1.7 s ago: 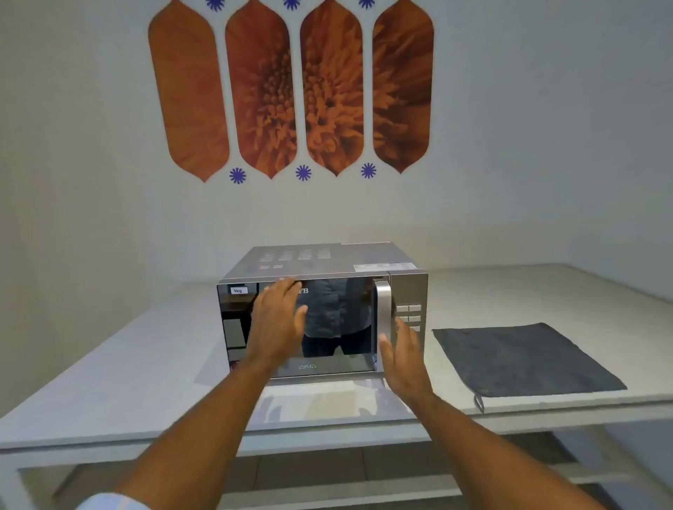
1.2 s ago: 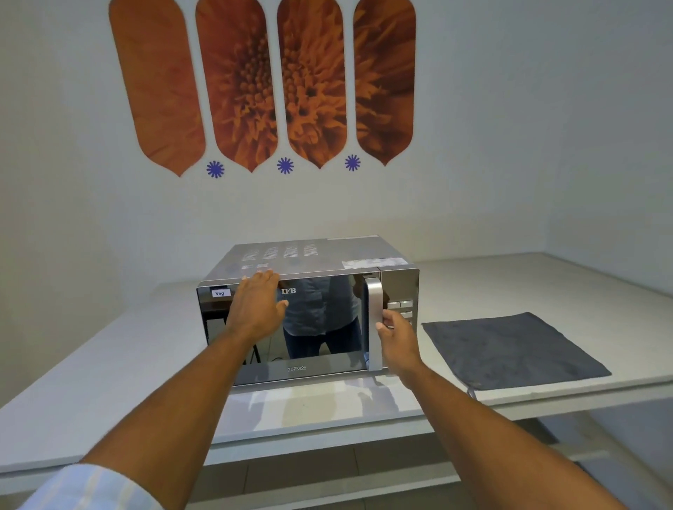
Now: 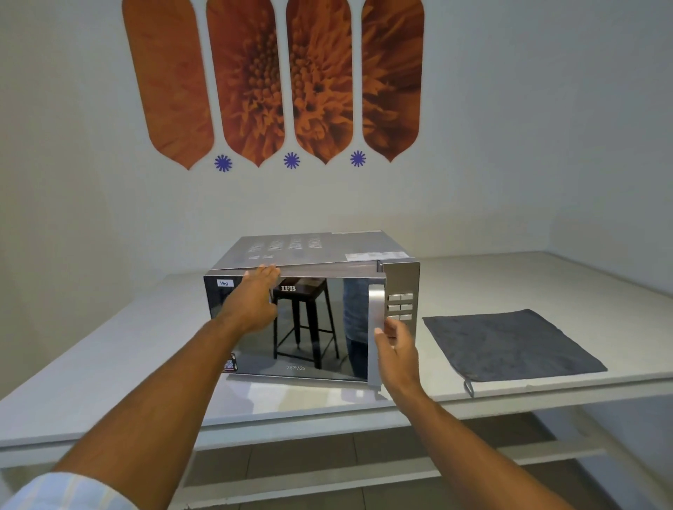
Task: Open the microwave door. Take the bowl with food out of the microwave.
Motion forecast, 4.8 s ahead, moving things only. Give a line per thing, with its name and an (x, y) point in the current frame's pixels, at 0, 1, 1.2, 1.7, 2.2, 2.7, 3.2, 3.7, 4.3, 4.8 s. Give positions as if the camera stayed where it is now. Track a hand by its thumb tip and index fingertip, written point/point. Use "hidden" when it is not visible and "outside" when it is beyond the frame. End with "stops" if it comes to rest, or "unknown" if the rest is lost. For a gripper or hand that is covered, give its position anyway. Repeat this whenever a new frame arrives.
mirrored microwave door: (296, 329) (276, 363) (255, 369) (226, 385) (196, 398) (162, 386) stops
left hand: (266, 304)/(273, 265) (255, 325)/(242, 284) (237, 359)/(223, 293) (179, 406)/(214, 334) (168, 409)/(175, 351) (174, 472)/(180, 425) (293, 331)/(285, 316) (284, 306)/(277, 305) (280, 305)/(289, 306) (282, 299)/(283, 296)
right hand: (377, 328)/(380, 319) (356, 373)/(347, 362) (320, 397)/(306, 405) (259, 428)/(246, 441) (190, 452)/(186, 467) (249, 422)/(246, 418) (321, 344)/(330, 325) (321, 304)/(322, 300) (321, 294)/(313, 297) (321, 293)/(313, 297)

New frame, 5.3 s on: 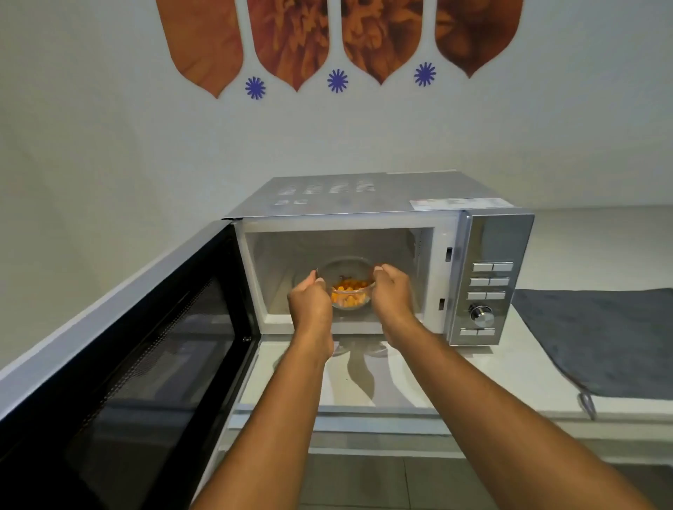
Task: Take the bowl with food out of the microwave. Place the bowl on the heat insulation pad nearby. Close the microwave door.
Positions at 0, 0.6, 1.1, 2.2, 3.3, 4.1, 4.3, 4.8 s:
glass bowl with orange food: (348, 288) (428, 333) (583, 358) (630, 310) (627, 315) stops
left hand: (324, 291)/(316, 275) (392, 337)/(384, 308) (538, 351)/(534, 324) (600, 303)/(598, 298) (586, 303)/(618, 311) (479, 287)/(491, 269) (411, 277)/(434, 249) outside/(23, 90)
right hand: (382, 270)/(367, 282) (476, 323)/(452, 322) (654, 358)/(619, 371) (670, 311)/(653, 310) outside (610, 306)/(608, 291) (551, 292)/(533, 270) (288, 292)/(274, 254)

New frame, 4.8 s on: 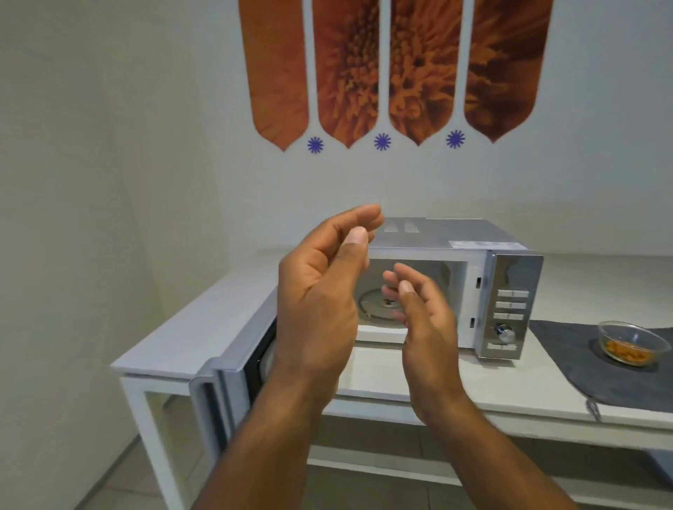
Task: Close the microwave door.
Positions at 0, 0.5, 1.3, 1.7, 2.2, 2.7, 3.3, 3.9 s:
mirrored microwave door: (252, 355) (291, 358) (356, 347) (379, 335) (384, 319) (383, 310) stops
left hand: (354, 233)/(375, 209) (257, 220)/(283, 221) (352, 291)/(363, 290) (416, 297)/(415, 270) (440, 306)/(431, 254) (445, 304)/(433, 248) (443, 301)/(432, 247) (440, 299)/(432, 246)
right hand: (406, 282)/(396, 265) (267, 320)/(247, 308) (395, 351)/(381, 342) (455, 315)/(463, 318) (489, 311)/(484, 273) (502, 292)/(487, 248) (498, 286)/(484, 243) (498, 284)/(483, 245)

